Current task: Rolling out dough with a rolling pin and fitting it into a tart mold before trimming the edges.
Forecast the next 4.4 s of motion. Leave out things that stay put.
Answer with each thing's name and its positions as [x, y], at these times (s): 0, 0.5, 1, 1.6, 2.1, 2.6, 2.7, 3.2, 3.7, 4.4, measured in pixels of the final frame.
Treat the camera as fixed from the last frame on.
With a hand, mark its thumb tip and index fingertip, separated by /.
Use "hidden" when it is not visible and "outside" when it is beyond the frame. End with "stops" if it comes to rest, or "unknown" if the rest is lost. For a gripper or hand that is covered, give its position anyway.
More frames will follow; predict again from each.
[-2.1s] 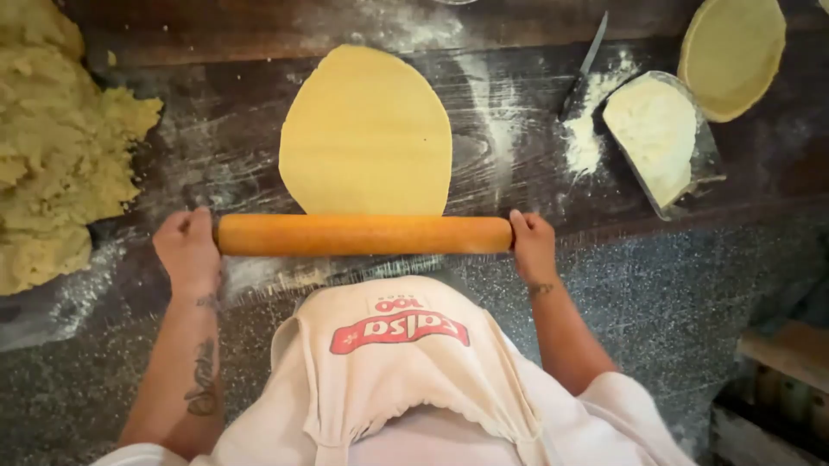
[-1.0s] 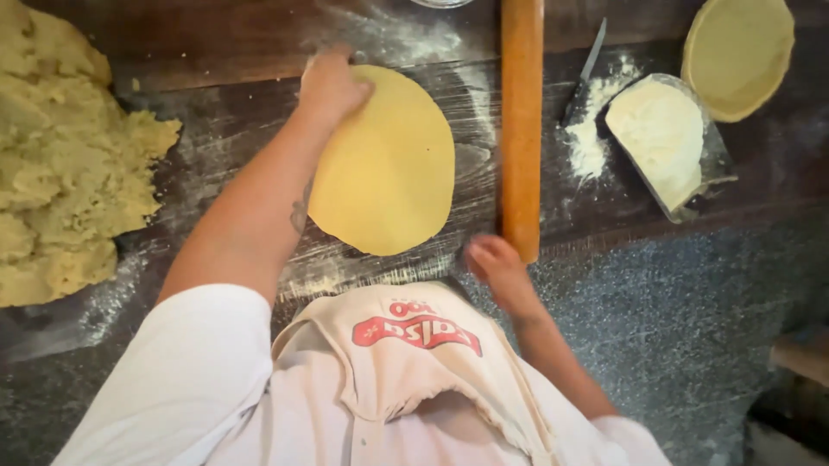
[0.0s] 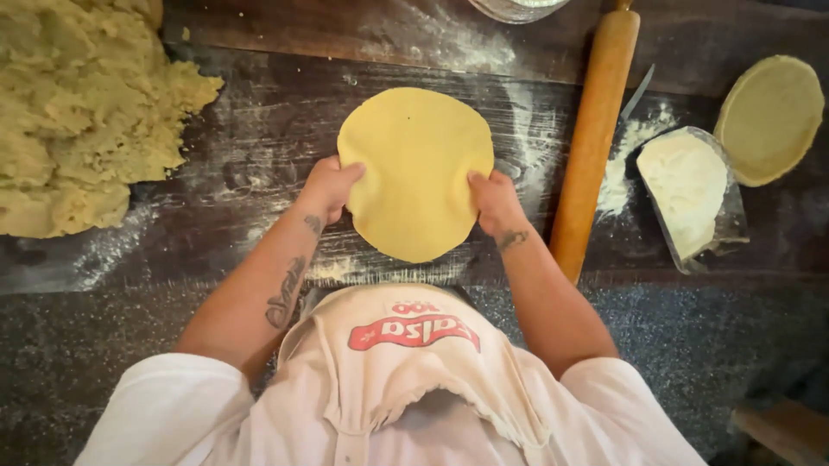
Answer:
wooden rolling pin: [592, 149] [588, 157] [531, 187] [388, 193] [396, 111] [394, 163] [393, 186] [393, 197] [420, 63] [397, 155]
left hand: [373, 166]/[366, 168] [380, 228]/[360, 178] [456, 237]/[473, 187] [244, 168]/[241, 168] [237, 70]/[232, 106] [249, 124]/[246, 152] [251, 145]/[253, 161] [255, 154]/[252, 165] [259, 31]/[250, 41] [236, 88]/[234, 113]
right hand: [472, 172]/[470, 172] [540, 221]/[585, 203] [502, 288]/[551, 253] [544, 195]/[545, 193] [552, 123]/[550, 109] [550, 169]/[542, 174] [541, 187]/[535, 197] [544, 202]/[541, 208] [570, 112]/[581, 74] [553, 166]/[550, 169]

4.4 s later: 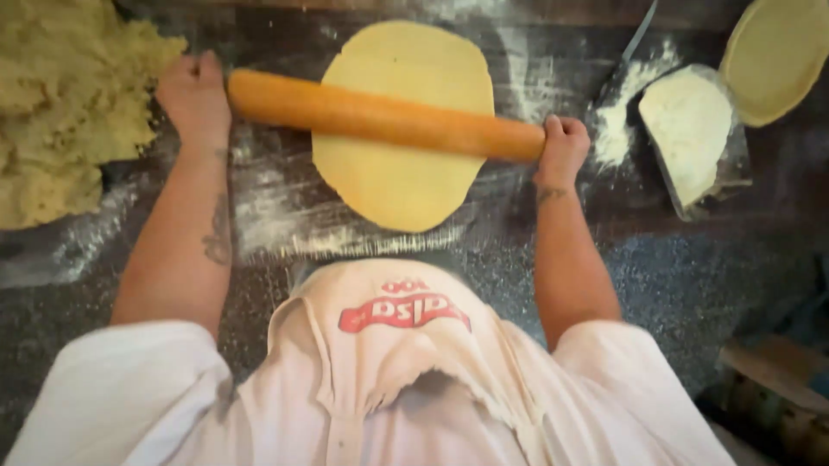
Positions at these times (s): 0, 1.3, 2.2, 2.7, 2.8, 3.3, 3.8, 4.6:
wooden rolling pin: [387, 119] [552, 158] [554, 151] [551, 156] [547, 159] [389, 142] [384, 115] [390, 34]
round sheet of dough: [403, 127] [401, 146] [380, 151] [390, 131] stops
left hand: [208, 54]/[209, 83] [395, 56]/[391, 56] [305, 155]/[306, 159] [351, 185]/[345, 180] [362, 225]/[359, 222] [187, 84]/[205, 78] [214, 65]/[208, 82] outside
right hand: [551, 121]/[548, 125] [530, 175]/[540, 172] [474, 139]/[467, 140] [526, 168]/[569, 141] [517, 178]/[578, 157] [418, 178]/[409, 128] [562, 82]/[546, 105] [568, 8]/[562, 30]

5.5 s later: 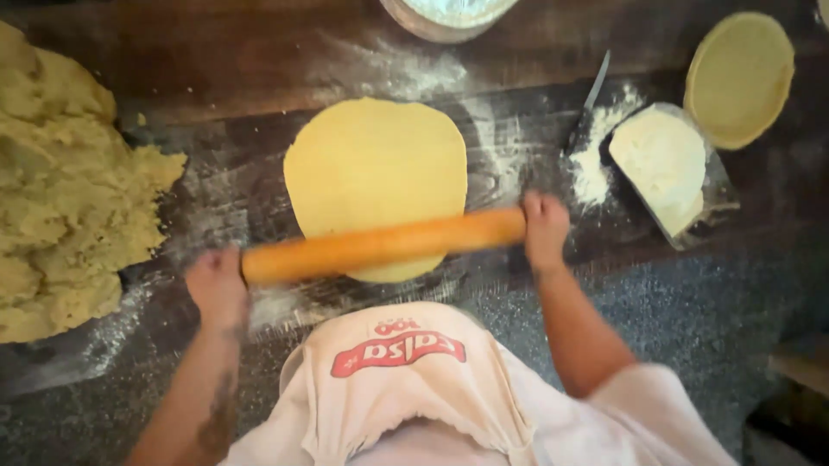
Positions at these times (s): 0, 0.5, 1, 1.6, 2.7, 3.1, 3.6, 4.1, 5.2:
wooden rolling pin: [385, 246] [368, 170] [378, 279] [537, 205] [557, 197] [557, 197] [540, 201] [378, 221] [405, 252]
left hand: [235, 248]/[235, 260] [201, 175]/[202, 179] [248, 268]/[241, 272] [387, 234]/[379, 190] [310, 213]/[309, 217] [340, 217]/[335, 215] [323, 256]/[322, 250] [220, 201]/[223, 208] [262, 249]/[261, 256]
right hand: [532, 196]/[531, 209] [517, 126]/[516, 137] [495, 255]/[506, 241] [511, 245]/[547, 224] [454, 209]/[455, 199] [472, 176]/[471, 170] [516, 235]/[552, 205] [420, 241]/[411, 204] [539, 215]/[538, 222]

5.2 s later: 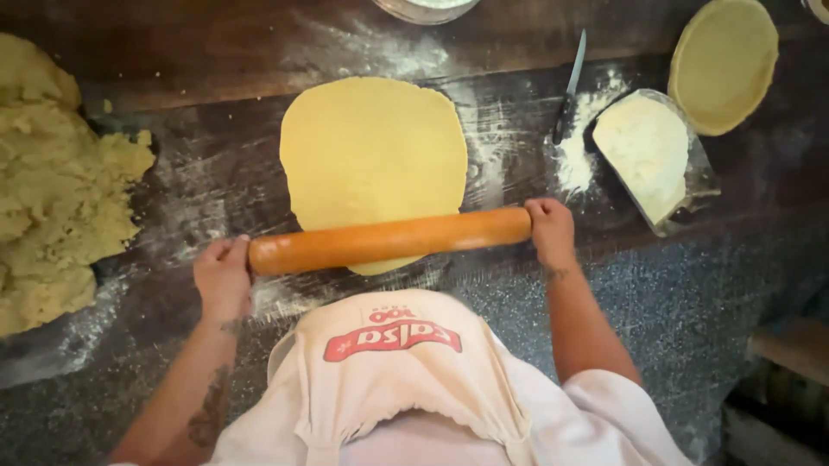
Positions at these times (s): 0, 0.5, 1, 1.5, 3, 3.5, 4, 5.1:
wooden rolling pin: [390, 239] [464, 216] [535, 187] [536, 191] [469, 189] [351, 225] [338, 63] [537, 190]
round sheet of dough: [374, 173] [374, 173] [375, 172] [372, 174] [353, 167] stops
left hand: [243, 238]/[242, 245] [346, 207]/[331, 168] [319, 111]/[315, 82] [303, 140]/[307, 137] [250, 214]/[235, 188] [189, 214]/[187, 216] [157, 24]/[155, 42] [364, 218]/[351, 172]
right hand: [526, 202]/[525, 208] [473, 250]/[493, 216] [515, 189]/[545, 182] [436, 219]/[437, 212] [463, 263]/[493, 218] [506, 207]/[505, 199] [523, 22]/[527, 56] [512, 194]/[549, 182]

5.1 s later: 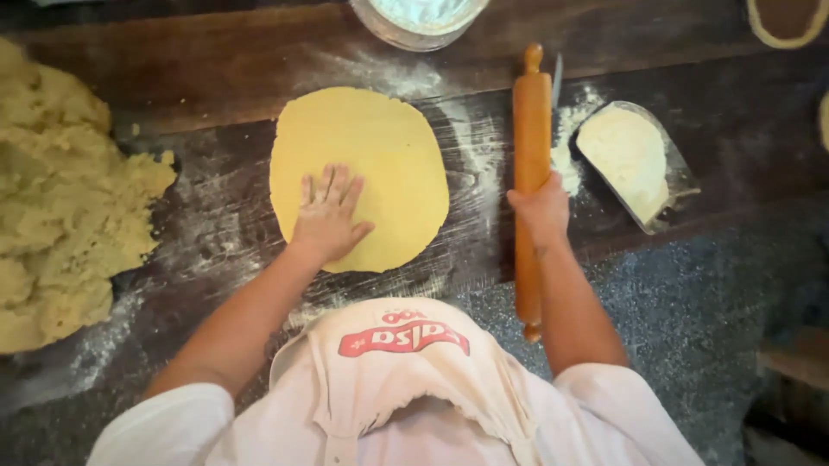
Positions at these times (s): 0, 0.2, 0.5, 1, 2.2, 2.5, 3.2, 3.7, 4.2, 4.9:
wooden rolling pin: [532, 197] [532, 180] stops
round sheet of dough: [359, 179] [359, 179] [361, 177] [330, 160] [273, 165] [357, 189] [364, 183] [365, 186] [363, 194] [361, 181]
foil tart mold: [421, 6] [421, 6] [421, 6] [421, 6] [387, 190] hidden hidden hidden hidden hidden
left hand: [372, 223]/[358, 182] [348, 220]/[324, 175] [326, 194]/[313, 174] [305, 116]/[332, 104] [406, 158]/[383, 112] [415, 198]/[403, 157] [296, 229]/[270, 222] [307, 231]/[287, 227] [287, 236]/[269, 253] [330, 236]/[323, 234]
right hand: [509, 195]/[542, 182] [502, 180]/[520, 156] [432, 199]/[437, 195] [332, 189]/[322, 164] [441, 212]/[447, 180] [453, 168]/[406, 167] [426, 231]/[436, 223] [426, 224]/[429, 213] [428, 231]/[428, 220] [426, 221]/[430, 203]

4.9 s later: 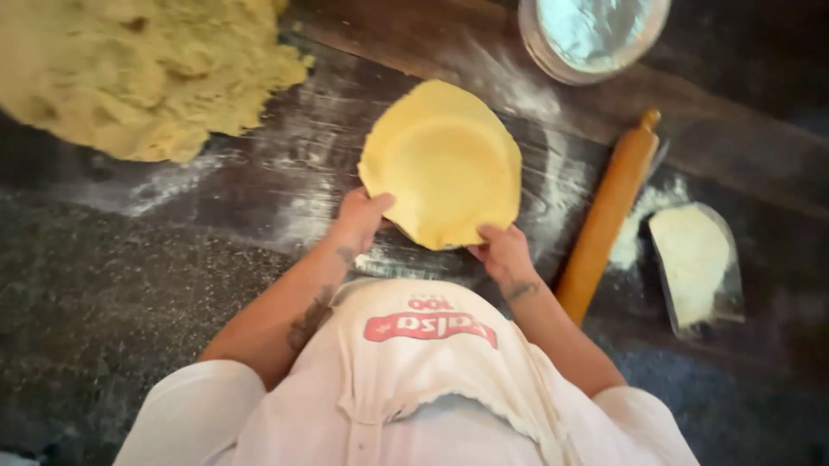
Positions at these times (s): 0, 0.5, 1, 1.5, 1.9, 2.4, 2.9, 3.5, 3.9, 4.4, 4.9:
round sheet of dough: [440, 166] [442, 149] [436, 188] [447, 166] [435, 202] [444, 182] [439, 192] [446, 191] [443, 190] [441, 182] [439, 173]
left hand: [395, 195]/[387, 192] [404, 162]/[394, 157] [387, 239]/[384, 232] [405, 175]/[405, 159] [387, 257]/[387, 252] [365, 188]/[371, 182] [379, 116]/[404, 137] [429, 85]/[451, 112] [435, 90]/[451, 113] [431, 93]/[442, 111] [407, 114]/[423, 117]
right hand: [480, 225]/[489, 214] [491, 197]/[496, 191] [474, 258]/[475, 251] [494, 197]/[505, 182] [474, 273]/[477, 263] [504, 222]/[530, 205] [407, 198]/[418, 162] [408, 187]/[417, 154] [402, 179]/[421, 143] [406, 180]/[417, 149] [398, 186]/[417, 143]

